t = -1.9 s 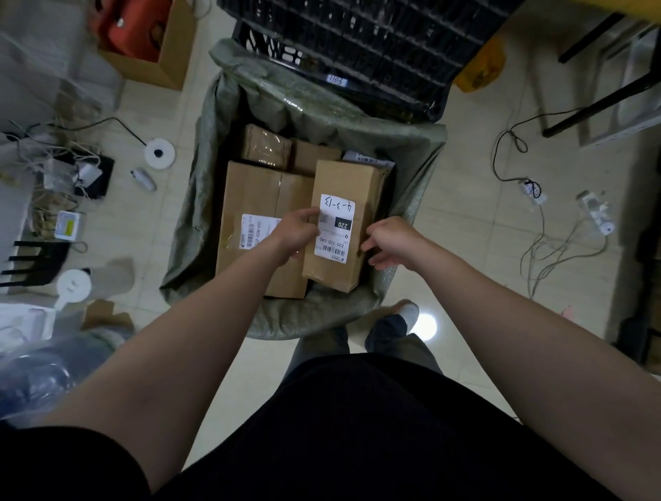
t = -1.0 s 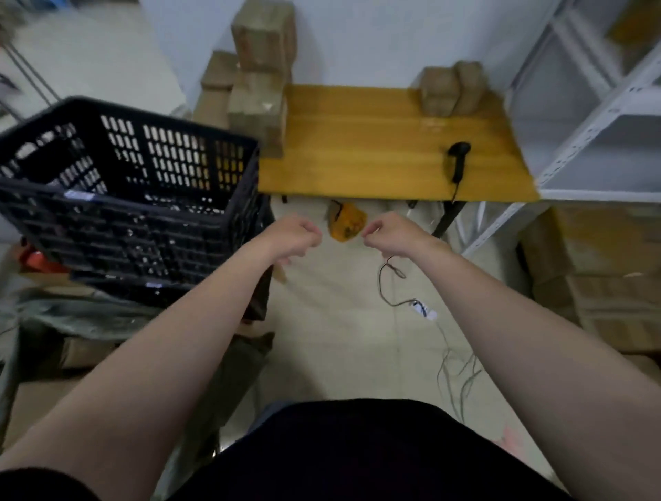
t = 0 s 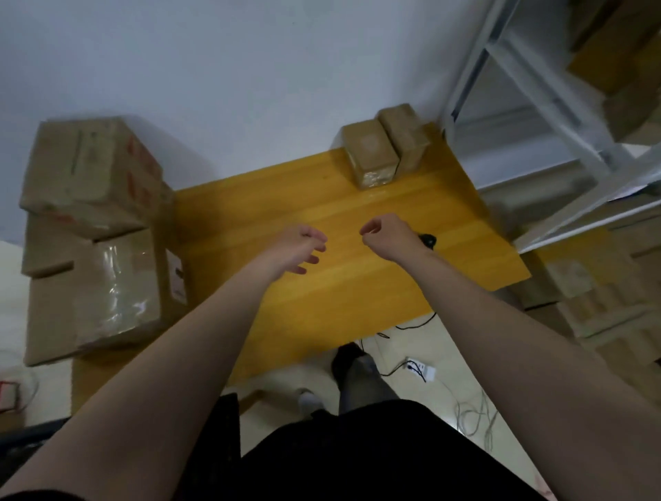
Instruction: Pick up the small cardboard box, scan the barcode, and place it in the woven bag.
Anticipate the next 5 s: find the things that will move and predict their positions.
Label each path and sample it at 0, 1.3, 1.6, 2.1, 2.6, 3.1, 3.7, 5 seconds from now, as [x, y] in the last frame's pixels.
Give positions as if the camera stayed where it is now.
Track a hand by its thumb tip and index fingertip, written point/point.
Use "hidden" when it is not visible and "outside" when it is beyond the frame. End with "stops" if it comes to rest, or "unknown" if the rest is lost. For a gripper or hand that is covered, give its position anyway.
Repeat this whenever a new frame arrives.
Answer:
small cardboard box with 032 label: [369, 153] [345, 179] [307, 192] [222, 112] [282, 154] [346, 173] [359, 200] [219, 183]
black handheld barcode scanner: [427, 242] [427, 242] [427, 242] [427, 242] [427, 242] [427, 253] [419, 253] [308, 207]
left hand: [324, 241]/[328, 241] [301, 180]/[305, 180] [257, 185]/[259, 186] [193, 128]/[198, 141] [266, 172]/[261, 177] [346, 177]/[333, 186] [357, 201]/[344, 213] [230, 206]/[215, 220]
right hand: [364, 232]/[360, 234] [339, 196]/[345, 181] [300, 178]/[313, 172] [278, 122]/[262, 118] [336, 171]/[334, 161] [418, 224]/[432, 225] [408, 249]/[417, 251] [286, 216]/[304, 224]

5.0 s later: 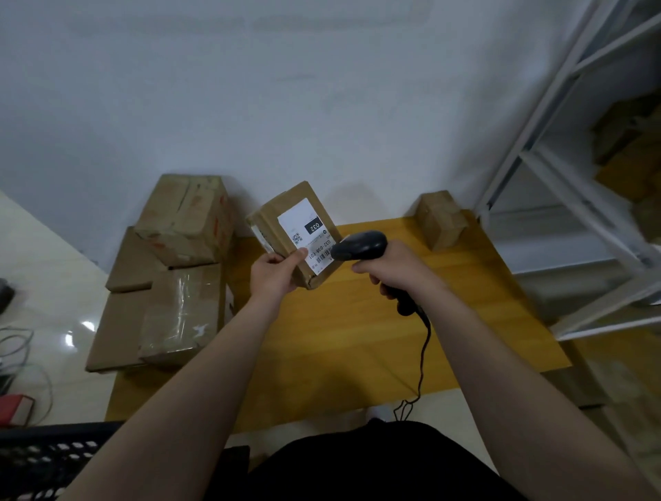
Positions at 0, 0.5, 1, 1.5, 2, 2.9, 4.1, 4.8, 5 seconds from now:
small cardboard box with 032 label: [296, 233] [346, 227] [395, 247] [405, 254] [389, 263] outside hidden hidden outside
black handheld barcode scanner: [377, 260] [420, 264] [464, 308] [457, 314] [460, 331] stops
left hand: [303, 253]/[289, 263] [345, 246]/[332, 250] [387, 266]/[374, 275] [396, 273]/[381, 280] [371, 275]/[354, 280] outside unknown
right hand: [353, 266]/[367, 275] [400, 269]/[409, 274] [449, 299]/[453, 309] [457, 314]/[457, 315] [418, 259]/[412, 257] outside outside outside outside

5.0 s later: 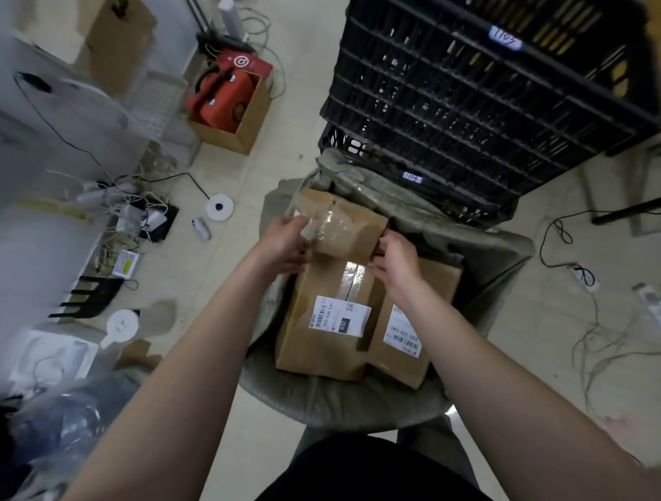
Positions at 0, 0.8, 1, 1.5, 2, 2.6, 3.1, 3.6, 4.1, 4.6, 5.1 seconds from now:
small cardboard box with 032 label: [339, 226] [357, 229] [364, 232] [399, 249] hidden hidden hidden hidden hidden hidden hidden
left hand: [307, 214]/[303, 224] [350, 221]/[354, 229] [354, 224]/[357, 232] [506, 236]/[497, 236] outside outside outside outside outside outside unknown
right hand: [380, 241]/[373, 232] [395, 255]/[391, 238] [400, 258]/[396, 241] [569, 260]/[558, 259] outside outside outside outside outside outside unknown

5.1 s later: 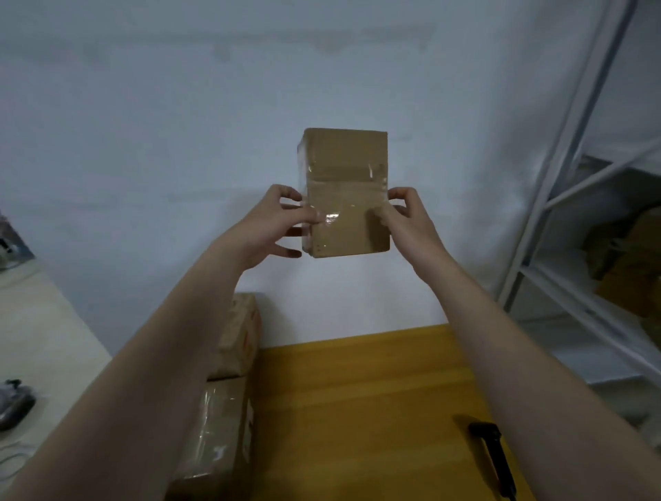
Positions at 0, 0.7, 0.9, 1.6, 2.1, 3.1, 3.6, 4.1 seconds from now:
small cardboard box with 122 label: [345, 192] [324, 165] [345, 174] [405, 275] [431, 378] [348, 371] [338, 384] [371, 373]
black handheld barcode scanner: [494, 452] [494, 452] [494, 452] [494, 452] [493, 450] [411, 361] [399, 391] [437, 377]
left hand: [325, 216]/[302, 200] [341, 195]/[283, 154] [326, 191]/[302, 168] [413, 290]/[387, 278] [448, 373]/[422, 370] [367, 379]/[340, 371] [355, 403]/[323, 388] [390, 387]/[359, 374]
right hand: [373, 203]/[380, 198] [345, 179]/[337, 157] [372, 174]/[357, 170] [452, 265]/[443, 272] [489, 410]/[492, 416] [392, 360]/[396, 364] [372, 392]/[375, 399] [415, 375]/[416, 379]

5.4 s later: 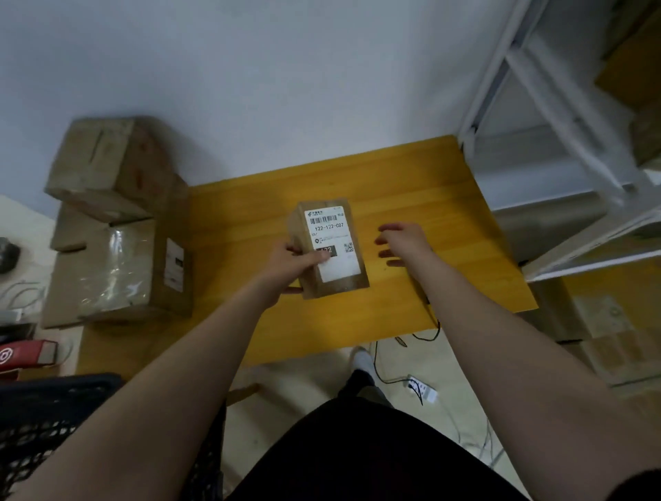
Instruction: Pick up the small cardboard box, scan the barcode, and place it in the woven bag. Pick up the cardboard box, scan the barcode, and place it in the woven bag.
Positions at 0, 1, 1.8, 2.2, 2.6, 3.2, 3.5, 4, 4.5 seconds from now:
small cardboard box with 122 label: [329, 248] outside outside outside outside outside outside hidden hidden
left hand: [328, 254]/[307, 249] outside outside outside outside outside outside outside [151, 347]/[155, 329]
right hand: [382, 237]/[377, 231] outside outside outside outside outside outside outside [222, 328]/[211, 334]

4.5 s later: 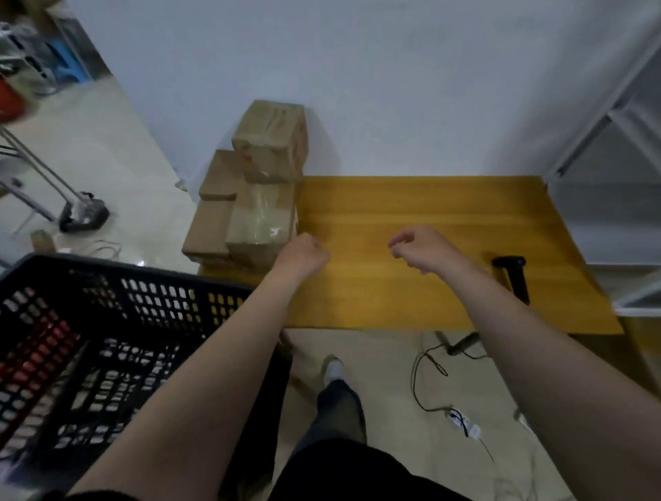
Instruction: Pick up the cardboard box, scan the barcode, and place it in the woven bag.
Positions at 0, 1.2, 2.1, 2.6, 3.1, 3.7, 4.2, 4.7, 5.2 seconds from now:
medium taped cardboard box: [262, 222] [327, 222] [423, 229] [427, 229] [434, 225] [429, 219] [434, 218] [433, 228] [432, 230]
black handheld barcode scanner: [514, 277] [514, 277] [509, 271] [496, 286] [480, 233] [466, 228] [490, 238] [517, 269] [504, 273]
left hand: [326, 253]/[321, 246] [349, 222]/[312, 201] [418, 228]/[392, 219] [418, 231]/[394, 217] [424, 227]/[405, 222] [406, 211]/[403, 210] [416, 210]/[419, 208] [434, 223]/[411, 212] [421, 223]/[408, 212]
right hand: [393, 245]/[385, 247] [370, 210]/[369, 215] [512, 275]/[531, 273] [499, 287]/[497, 284] [465, 219]/[468, 224] [449, 218]/[453, 224] [474, 223]/[477, 226] [514, 257]/[513, 263] [506, 264]/[522, 262]

